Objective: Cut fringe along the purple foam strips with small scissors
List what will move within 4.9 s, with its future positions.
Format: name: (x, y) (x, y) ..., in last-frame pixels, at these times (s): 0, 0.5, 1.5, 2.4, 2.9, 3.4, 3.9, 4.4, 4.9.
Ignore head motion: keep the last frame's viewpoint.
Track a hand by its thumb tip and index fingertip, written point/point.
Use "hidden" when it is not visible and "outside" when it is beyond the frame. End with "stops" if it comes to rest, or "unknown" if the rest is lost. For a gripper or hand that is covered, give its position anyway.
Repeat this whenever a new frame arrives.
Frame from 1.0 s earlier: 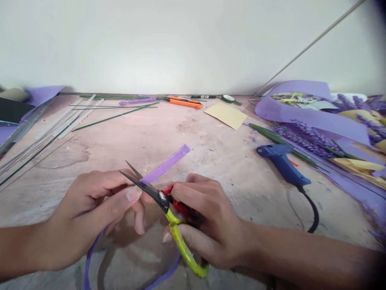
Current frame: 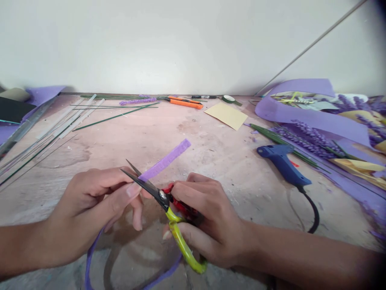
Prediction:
narrow purple fringed foam strip: (147, 175) (149, 178) (148, 177) (147, 177) (147, 179) (150, 187) (149, 177) stops
left hand: (140, 186)/(141, 217) (142, 188)/(141, 221) (139, 185)/(135, 224) (138, 185)/(139, 220) (142, 188)/(140, 227) (141, 193)/(142, 233) (142, 186)/(140, 223) (141, 186)/(137, 226) (140, 187)/(139, 228)
right hand: (162, 222)/(185, 219) (163, 224)/(184, 221) (162, 224)/(183, 219) (161, 225)/(181, 217) (160, 225)/(175, 215) (157, 234)/(177, 220) (160, 224)/(185, 219) (158, 224)/(176, 215) (161, 223)/(181, 219)

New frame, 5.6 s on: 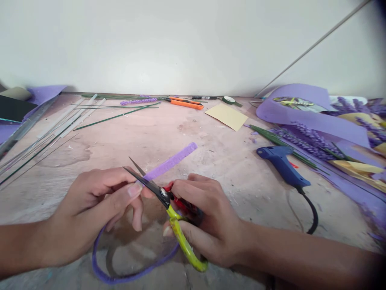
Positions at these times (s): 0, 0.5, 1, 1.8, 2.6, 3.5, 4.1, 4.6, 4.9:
left hand: (146, 187)/(147, 214) (139, 181)/(143, 213) (140, 184)/(141, 218) (138, 188)/(139, 215) (139, 185)/(139, 221) (136, 186)/(137, 216) (138, 186)/(138, 222) (142, 189)/(141, 225) (140, 187)/(139, 218)
right hand: (159, 221)/(185, 218) (161, 226)/(181, 216) (159, 223)/(184, 218) (160, 225)/(188, 221) (157, 225)/(183, 217) (161, 221)/(186, 219) (158, 224)/(181, 216) (161, 225)/(176, 218) (161, 223)/(184, 220)

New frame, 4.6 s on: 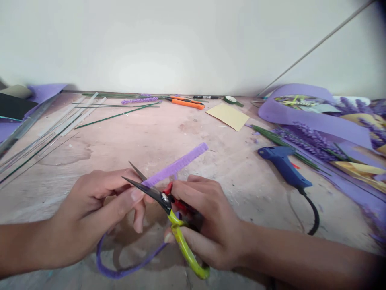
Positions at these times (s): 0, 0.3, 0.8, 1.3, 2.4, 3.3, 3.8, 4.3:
narrow purple fringed foam strip: (150, 182) (151, 175) (145, 172) (149, 175) stops
left hand: (144, 189)/(142, 225) (141, 187)/(140, 218) (135, 183)/(139, 213) (139, 186)/(141, 217) (139, 184)/(140, 219) (139, 187)/(139, 223) (138, 187)/(139, 224) (139, 184)/(141, 221)
right hand: (163, 226)/(177, 219) (162, 224)/(185, 221) (162, 226)/(181, 216) (158, 224)/(185, 218) (161, 223)/(181, 217) (157, 223)/(179, 216) (154, 225)/(179, 215) (153, 224)/(178, 215)

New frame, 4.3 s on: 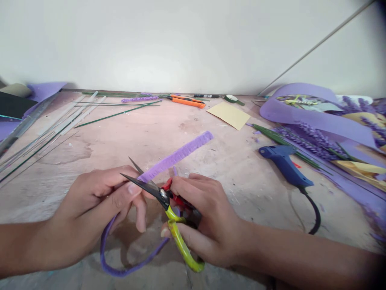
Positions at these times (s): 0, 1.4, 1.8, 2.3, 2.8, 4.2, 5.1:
left hand: (140, 183)/(142, 220) (139, 189)/(139, 223) (137, 183)/(137, 220) (141, 184)/(139, 220) (143, 188)/(141, 224) (141, 187)/(149, 222) (136, 183)/(135, 209)
right hand: (154, 223)/(179, 214) (161, 225)/(181, 219) (155, 222)/(181, 214) (159, 218)/(181, 215) (162, 223)/(178, 220) (161, 225)/(180, 219) (156, 219)/(179, 214)

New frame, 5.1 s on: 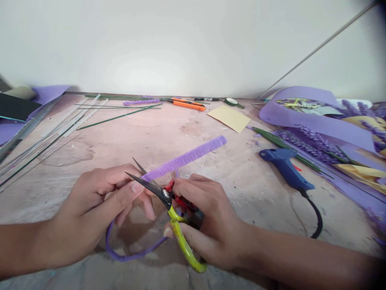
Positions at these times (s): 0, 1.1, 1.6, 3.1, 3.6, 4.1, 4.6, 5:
left hand: (139, 185)/(137, 212) (139, 185)/(145, 206) (140, 186)/(146, 214) (138, 188)/(146, 215) (142, 185)/(148, 217) (145, 188)/(149, 220) (143, 190)/(145, 218) (139, 182)/(144, 211)
right hand: (159, 221)/(180, 217) (163, 218)/(185, 219) (160, 220)/(180, 216) (158, 225)/(180, 217) (162, 223)/(184, 220) (163, 222)/(188, 221) (162, 225)/(188, 222) (156, 220)/(180, 215)

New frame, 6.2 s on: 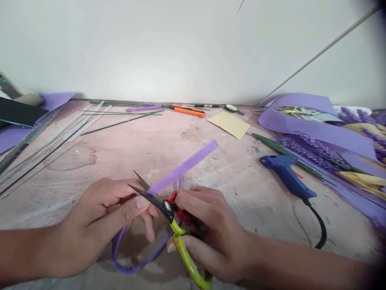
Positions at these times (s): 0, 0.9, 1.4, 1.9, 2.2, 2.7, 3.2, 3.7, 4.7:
small scissors with yellow and red handles: (171, 217) (170, 212) (171, 209) (170, 209) (169, 209) (169, 212) (170, 214) (170, 216) (173, 211)
narrow purple fringed foam strip: (155, 189) (155, 182) (147, 174) (149, 175) (150, 177) (152, 180) (154, 185) (153, 182) (152, 178)
left hand: (149, 200)/(155, 236) (144, 194)/(152, 213) (143, 184)/(146, 206) (142, 189)/(144, 215) (142, 190)/(142, 219) (141, 193)/(144, 222) (148, 198)/(152, 219) (145, 197)/(143, 225) (146, 190)/(145, 218)
right hand: (166, 235)/(186, 231) (161, 229)/(188, 228) (157, 227)/(183, 224) (156, 227)/(181, 224) (156, 227)/(181, 224) (158, 228)/(182, 224) (157, 232)/(181, 224) (165, 234)/(184, 230) (159, 231)/(186, 225)

